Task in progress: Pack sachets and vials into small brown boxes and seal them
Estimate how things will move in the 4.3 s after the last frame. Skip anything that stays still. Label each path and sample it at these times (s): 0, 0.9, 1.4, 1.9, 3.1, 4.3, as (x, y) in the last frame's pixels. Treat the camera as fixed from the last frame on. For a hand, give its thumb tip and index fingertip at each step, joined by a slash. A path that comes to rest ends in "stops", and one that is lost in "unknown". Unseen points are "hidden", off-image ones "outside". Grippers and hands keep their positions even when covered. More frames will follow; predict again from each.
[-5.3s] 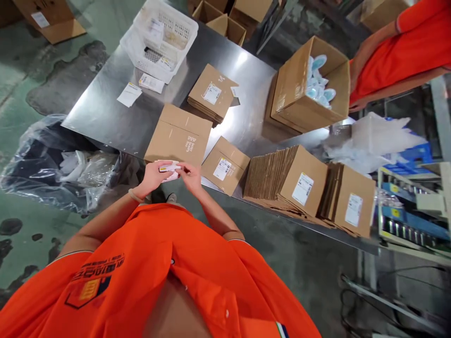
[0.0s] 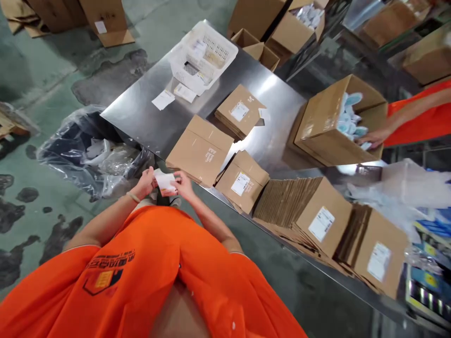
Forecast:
white shipping label strip: (166, 182) (186, 171) hidden hidden (174, 191) (171, 180)
flat brown cardboard box: (200, 150) (200, 150) (200, 150) hidden (247, 179) (247, 179)
left hand: (161, 165)/(157, 166) (182, 191)/(180, 187) unknown
right hand: (167, 182)/(172, 180) (204, 151)/(205, 153) (190, 148)/(200, 140) unknown

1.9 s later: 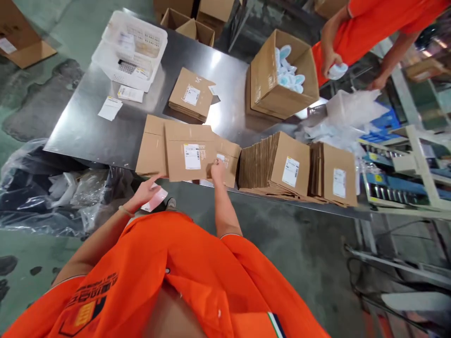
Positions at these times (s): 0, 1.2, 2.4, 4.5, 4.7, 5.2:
white shipping label strip: hidden (157, 197) (151, 188) hidden hidden hidden
white paper slip: hidden hidden hidden (108, 177) (108, 179) (100, 164)
flat brown cardboard box: (153, 146) (153, 146) (170, 146) (208, 159) stops

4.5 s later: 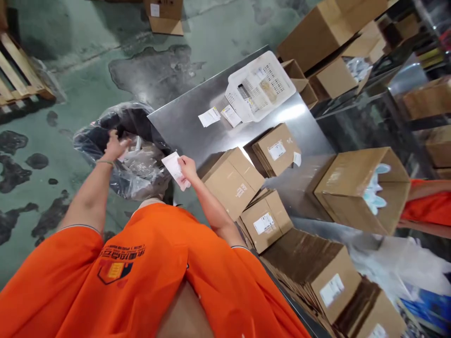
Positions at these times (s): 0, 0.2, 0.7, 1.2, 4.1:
white paper slip: (175, 170) (174, 171) (175, 154) (173, 162) (274, 183)
bundle of labelled flat brown boxes: (265, 222) (265, 222) (265, 222) (265, 222) (244, 186)
right hand: (176, 159)/(180, 165) (170, 161)/(173, 166) (179, 145)/(179, 149) (178, 155)/(175, 156) (254, 192)/(250, 194)

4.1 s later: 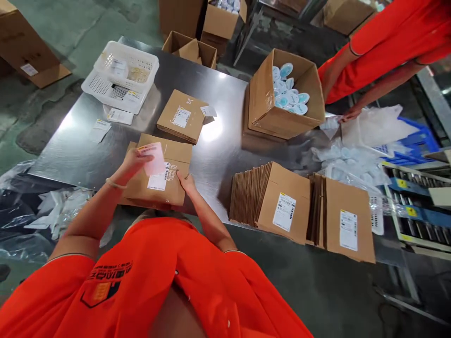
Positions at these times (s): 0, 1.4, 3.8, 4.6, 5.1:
white paper slip: (152, 158) (183, 171) (199, 137) (175, 77) (174, 85)
bundle of labelled flat brown boxes: (161, 173) (158, 172) (170, 162) (180, 105) (179, 107)
left hand: (155, 157)/(151, 156) (181, 169)/(181, 160) (154, 163)/(149, 159) (187, 105)/(185, 114) unknown
right hand: (174, 171)/(177, 174) (178, 167)/(183, 171) (193, 173)/(196, 174) (210, 177)/(212, 177) (205, 180)/(206, 180)

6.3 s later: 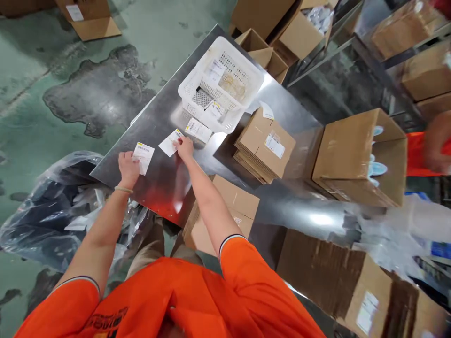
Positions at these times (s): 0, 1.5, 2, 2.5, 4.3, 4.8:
folded white shipping label strip: (142, 158) (197, 255) (226, 283) (219, 298) hidden (186, 270)
small stack of white labels: (171, 143) (142, 167) stops
left hand: (136, 161)/(134, 155) (169, 236)/(164, 248) (217, 287)/(207, 276) (220, 288)/(211, 275) unknown
right hand: (177, 143)/(176, 143) (209, 230)/(214, 234) (226, 233)/(233, 240) unknown

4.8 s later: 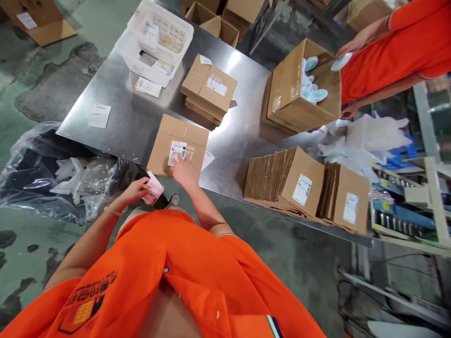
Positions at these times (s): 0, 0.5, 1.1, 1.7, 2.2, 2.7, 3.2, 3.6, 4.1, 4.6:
folded white shipping label strip: (153, 189) (159, 177) (179, 179) (174, 183) (165, 181) (158, 180) (172, 182) (160, 186) (162, 193) (169, 180)
flat brown cardboard box: (178, 148) (182, 148) (232, 159) (232, 159) (232, 159) (232, 159) hidden hidden hidden hidden
flat brown cardboard box: hidden hidden (179, 147) (179, 147) (179, 147) (178, 148) (214, 154) (238, 159) stops
left hand: (151, 193)/(152, 189) (162, 178)/(159, 161) (182, 177)/(168, 155) (178, 192)/(174, 186) unknown
right hand: (168, 166)/(168, 157) (198, 158)/(207, 155) (193, 171)/(195, 164) (180, 167)/(180, 170) (175, 147)/(183, 135) (199, 160)/(201, 159) unknown

